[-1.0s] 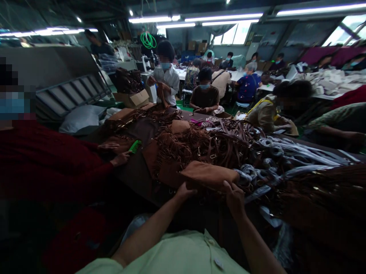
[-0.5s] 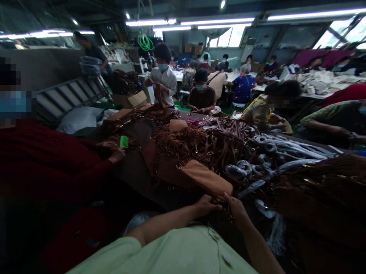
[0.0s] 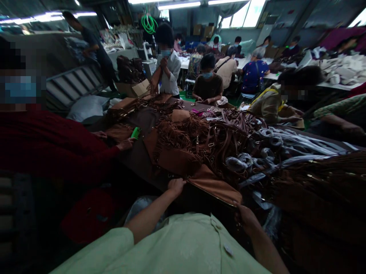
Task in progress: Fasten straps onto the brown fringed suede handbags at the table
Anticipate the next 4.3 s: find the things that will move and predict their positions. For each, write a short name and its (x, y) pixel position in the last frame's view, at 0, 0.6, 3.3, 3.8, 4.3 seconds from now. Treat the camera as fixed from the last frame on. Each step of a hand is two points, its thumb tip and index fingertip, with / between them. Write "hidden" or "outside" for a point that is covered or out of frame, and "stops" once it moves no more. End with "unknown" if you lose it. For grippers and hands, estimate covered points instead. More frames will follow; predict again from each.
brown fringed suede handbag: (214, 186) (224, 192) (213, 185) (213, 185) (211, 187)
right hand: (236, 202)/(240, 211) (241, 206)/(244, 216) (234, 196)/(230, 196) (234, 196)/(230, 196) (232, 196)/(228, 194)

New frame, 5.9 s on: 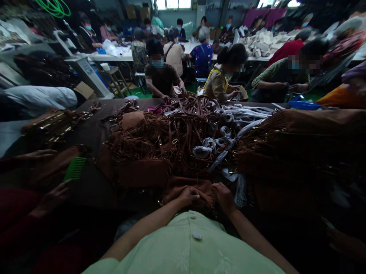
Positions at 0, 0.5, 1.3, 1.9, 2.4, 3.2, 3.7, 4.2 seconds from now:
coiled white-wrapped strap: (201, 151) (201, 151) (201, 151) (201, 151) (201, 149) (182, 194) (178, 196) (175, 194)
left hand: (200, 197)/(199, 198) (199, 198)/(199, 198) (200, 198)/(199, 199) (199, 170)/(198, 171) (199, 149)/(199, 146) (191, 182)/(188, 176) (185, 187)/(185, 186) (190, 189)/(191, 189)
right hand: (213, 188)/(211, 188) (200, 198)/(201, 201) (199, 195)/(198, 198) (199, 190)/(197, 193) (201, 194)/(198, 196) (198, 195)/(196, 198) (195, 194)/(193, 197) (196, 194)/(195, 199)

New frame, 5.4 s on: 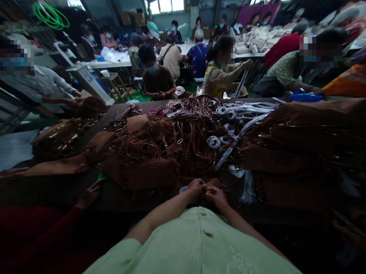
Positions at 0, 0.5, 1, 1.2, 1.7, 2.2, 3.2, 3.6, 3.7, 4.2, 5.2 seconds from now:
coiled white-wrapped strap: (185, 190) (186, 190) (186, 190) (186, 190) (185, 190) (185, 190) (186, 189) (190, 195) (191, 195) (201, 191) hidden
left hand: (205, 186)/(205, 186) (206, 185)/(207, 185) (206, 187)/(208, 186) (206, 188)/(208, 186) (207, 190)/(206, 185) (207, 189)/(206, 185) (205, 190)/(206, 187) (191, 191)/(195, 185) (187, 193)/(191, 187) (194, 189)/(193, 189) (194, 186)/(195, 183)

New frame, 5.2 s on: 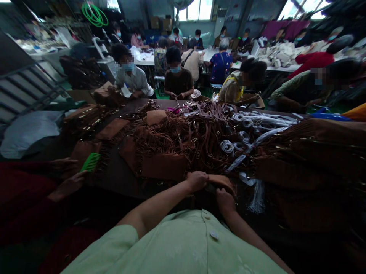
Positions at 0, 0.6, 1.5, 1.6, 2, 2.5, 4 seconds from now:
brown fringed suede handbag: (214, 185) (206, 185) (208, 186) (208, 186) (207, 187) (203, 186) (253, 170)
left hand: (205, 184)/(206, 181) (190, 191)/(186, 197) (194, 189)/(191, 194) (194, 190)/(190, 196) (193, 195)/(188, 201) (179, 186)/(175, 189) unknown
right hand: (219, 195)/(217, 194) (204, 200)/(205, 200) (197, 202)/(199, 208) (197, 203)/(199, 210) (190, 203)/(191, 206) (219, 206)/(221, 212) (271, 185)/(258, 171)

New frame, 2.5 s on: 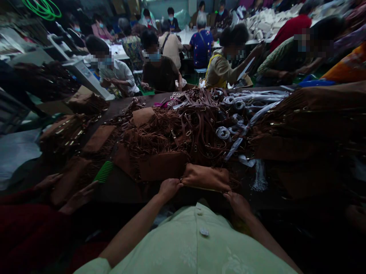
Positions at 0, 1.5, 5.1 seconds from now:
brown fringed suede handbag: (206, 178) (254, 156) hidden
brown fringed suede handbag: (162, 167) (162, 167) (173, 164)
right hand: (225, 194)/(227, 200) (274, 167)/(259, 155) (192, 169)/(191, 171)

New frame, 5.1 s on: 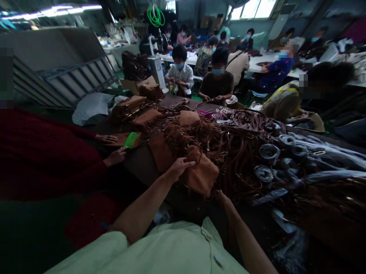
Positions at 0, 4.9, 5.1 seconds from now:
brown fringed suede handbag: (200, 174) (229, 207) (226, 206)
left hand: (196, 162)/(197, 162) (242, 227)/(238, 225) (240, 227)/(236, 224)

